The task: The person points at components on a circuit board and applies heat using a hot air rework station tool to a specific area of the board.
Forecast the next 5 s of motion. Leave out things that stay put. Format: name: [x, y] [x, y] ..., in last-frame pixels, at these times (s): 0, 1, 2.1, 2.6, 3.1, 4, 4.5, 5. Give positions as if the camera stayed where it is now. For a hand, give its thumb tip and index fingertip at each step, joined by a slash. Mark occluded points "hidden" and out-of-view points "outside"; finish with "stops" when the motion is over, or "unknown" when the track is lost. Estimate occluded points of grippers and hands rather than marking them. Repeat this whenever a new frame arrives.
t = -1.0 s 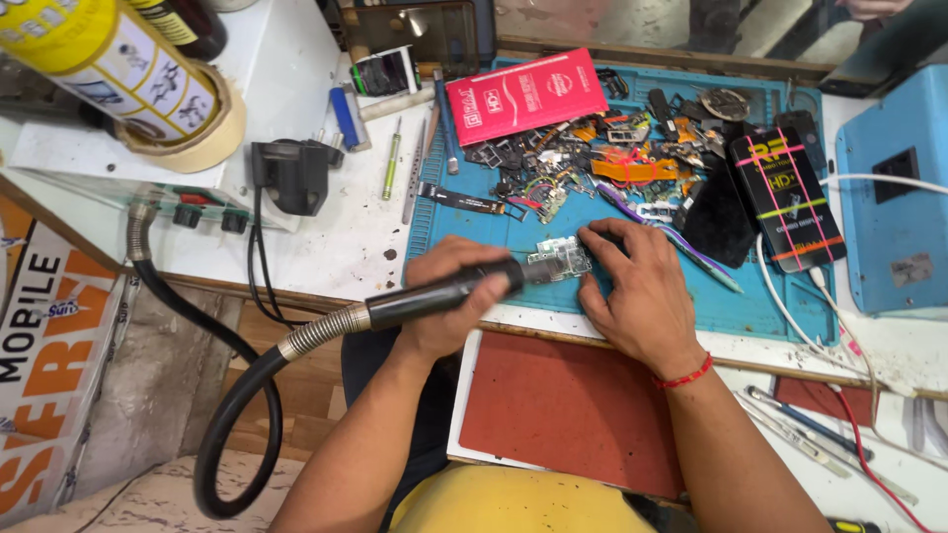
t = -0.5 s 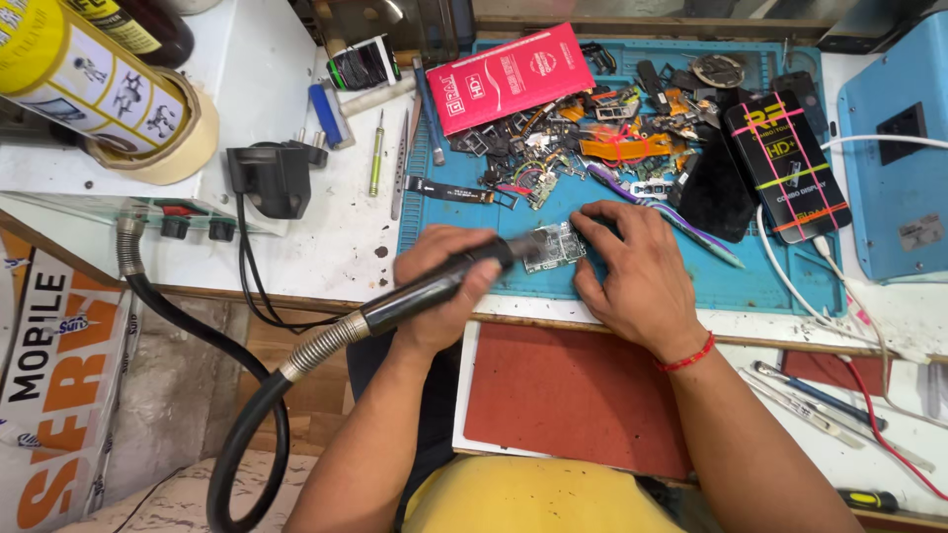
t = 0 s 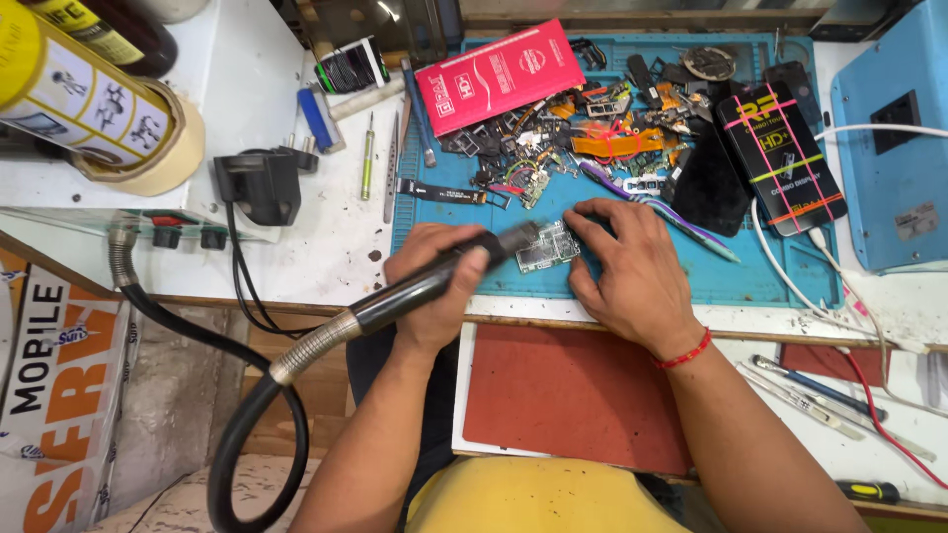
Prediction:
left hand: [484, 256]/[475, 230] [479, 253]/[473, 231] [481, 261]/[477, 241] [481, 255]/[472, 233] [470, 261]/[462, 244] [462, 260]/[465, 247] [475, 269]/[471, 254] [473, 266]/[470, 248]

